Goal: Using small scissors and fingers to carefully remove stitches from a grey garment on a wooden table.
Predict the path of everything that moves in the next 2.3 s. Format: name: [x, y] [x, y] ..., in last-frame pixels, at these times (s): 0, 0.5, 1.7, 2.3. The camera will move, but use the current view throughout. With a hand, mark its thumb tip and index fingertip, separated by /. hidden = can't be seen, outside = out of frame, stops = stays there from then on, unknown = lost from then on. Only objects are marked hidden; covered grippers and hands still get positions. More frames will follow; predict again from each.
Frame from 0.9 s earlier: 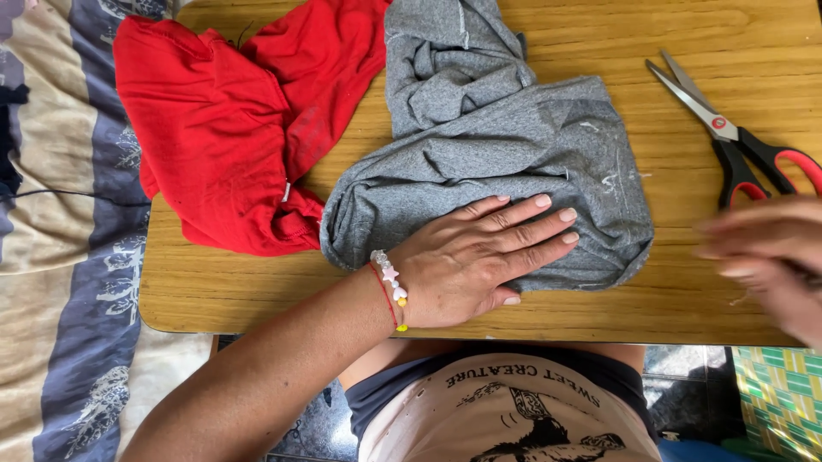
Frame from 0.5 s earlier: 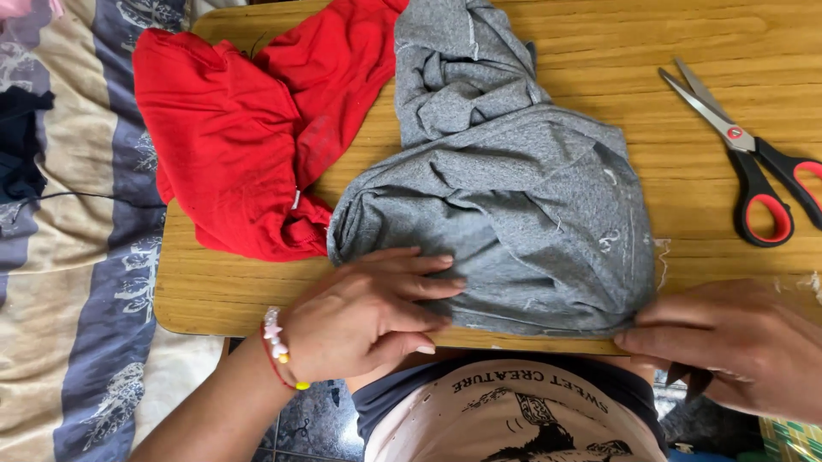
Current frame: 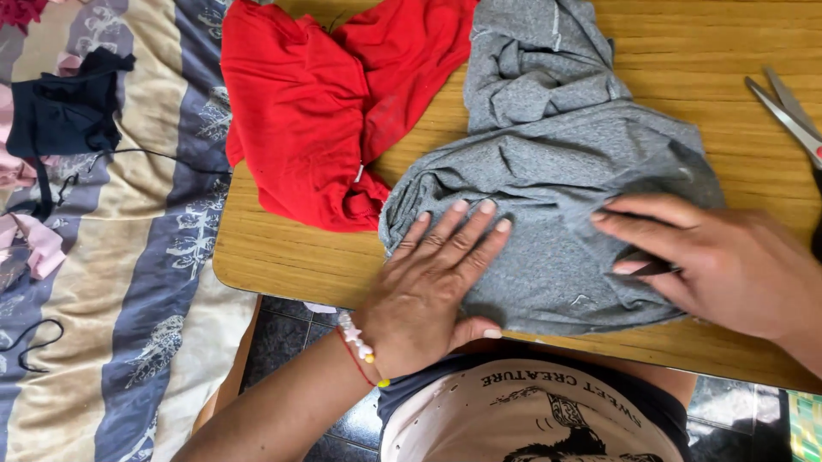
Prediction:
small black thread snips: [646, 266] [550, 286] [573, 296] [565, 264]
left hand: [502, 332]/[507, 228] [509, 290]/[518, 218] [506, 300]/[517, 211] [506, 302]/[514, 212]
right hand: [621, 277]/[593, 227] [543, 267]/[505, 263] [541, 290]/[569, 293] [551, 252]/[529, 261]

